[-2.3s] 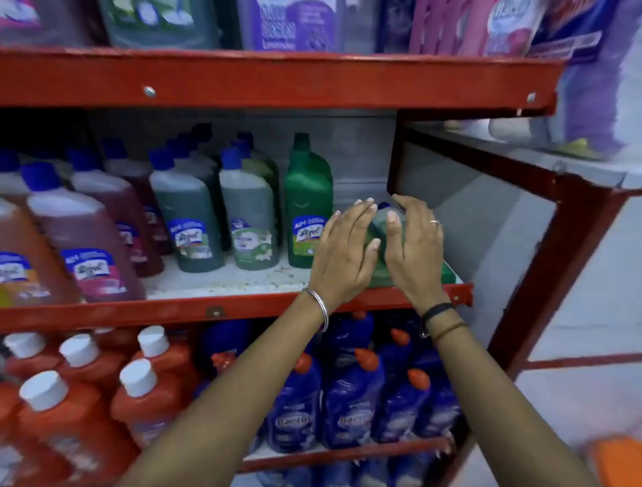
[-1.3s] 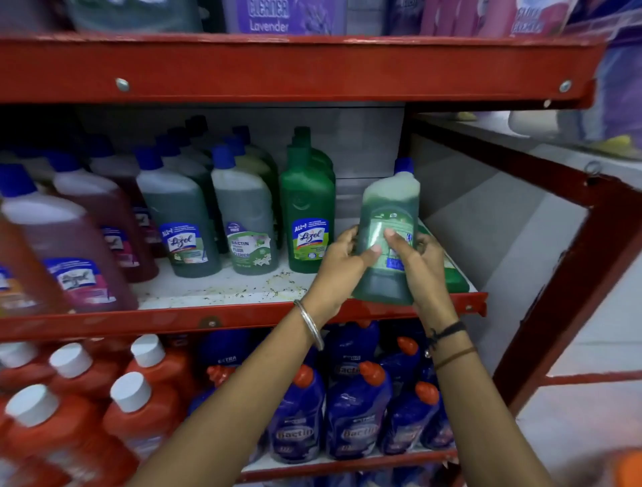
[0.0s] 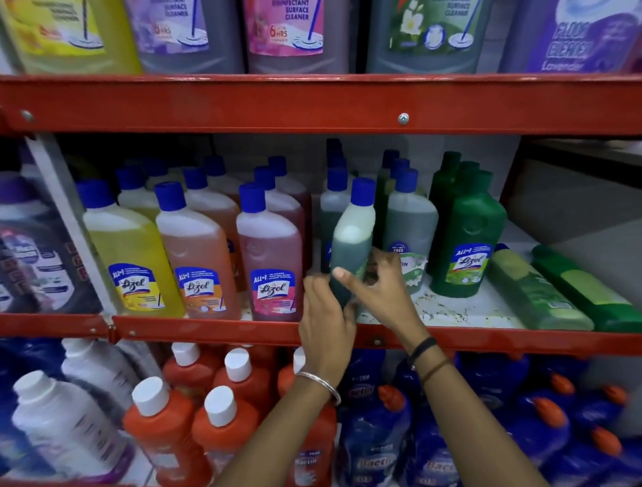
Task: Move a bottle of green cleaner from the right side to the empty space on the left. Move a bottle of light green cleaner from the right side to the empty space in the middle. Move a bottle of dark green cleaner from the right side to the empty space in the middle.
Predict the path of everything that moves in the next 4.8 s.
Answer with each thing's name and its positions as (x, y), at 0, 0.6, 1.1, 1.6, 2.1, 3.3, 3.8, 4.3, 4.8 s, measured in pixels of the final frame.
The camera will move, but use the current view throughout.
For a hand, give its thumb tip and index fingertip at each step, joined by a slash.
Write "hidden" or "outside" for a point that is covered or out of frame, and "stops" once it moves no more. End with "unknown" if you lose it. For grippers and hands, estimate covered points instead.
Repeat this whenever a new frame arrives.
light green Bactin bottle: (535, 290) (535, 290) (535, 290) (519, 282) (535, 271) (445, 255) (410, 253) (421, 253) (421, 253)
dark green Lizol bottle with green cap: (588, 290) (588, 290) (588, 290) (588, 290) (588, 290) (588, 290) (588, 290) (588, 290) (571, 290)
left hand: (352, 298)/(333, 281) (348, 294)/(313, 262) (445, 287)/(445, 263) (534, 275)/(510, 290) (531, 297)/(514, 276) (410, 297)/(403, 277) (410, 298)/(385, 248) (446, 290)/(434, 258) (605, 290)/(552, 285)
right hand: (334, 269)/(347, 254) (349, 280)/(352, 258) (492, 268)/(486, 263) (543, 278)/(542, 301) (551, 296)/(545, 282) (419, 272)/(432, 257) (428, 257)/(429, 234) (474, 260)/(477, 249) (588, 281)/(593, 284)

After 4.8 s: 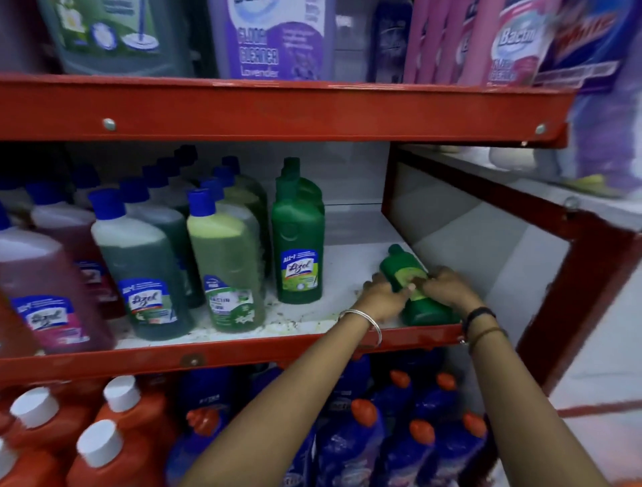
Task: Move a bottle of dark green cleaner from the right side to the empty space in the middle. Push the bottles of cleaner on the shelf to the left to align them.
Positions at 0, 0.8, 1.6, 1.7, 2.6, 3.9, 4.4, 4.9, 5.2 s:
dark green Lizol bottle with green cap: (414, 286) (302, 261) (298, 263) (300, 263) (300, 270) stops
left hand: (414, 287)/(384, 284) (295, 299)/(271, 266) (285, 325)/(276, 282) (283, 324)/(270, 279) (267, 321)/(248, 282) (67, 330)/(94, 285) (48, 319)/(77, 274) outside outside
right hand: (411, 278)/(423, 279) (311, 285)/(319, 256) (302, 274)/(316, 257) (313, 273)/(319, 256) (340, 294)/(335, 286) (120, 319)/(162, 285) (137, 301)/(180, 280) (69, 339)/(86, 315) (24, 314)/(52, 309)

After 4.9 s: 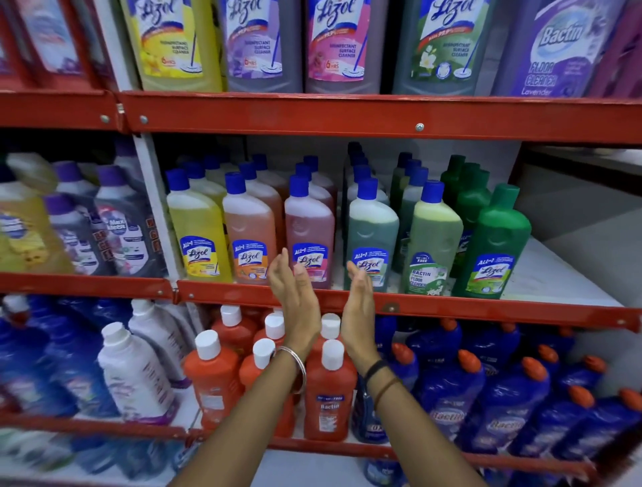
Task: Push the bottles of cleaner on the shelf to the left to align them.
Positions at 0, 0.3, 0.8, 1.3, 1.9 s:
left hand: (298, 261)/(289, 247) (300, 261)/(286, 246) (236, 249)/(229, 236) (204, 258)/(212, 252) (178, 244)/(181, 246)
right hand: (358, 271)/(347, 260) (329, 252)/(315, 254) (276, 262)/(278, 251) (249, 260)/(248, 253) (230, 239)/(224, 248)

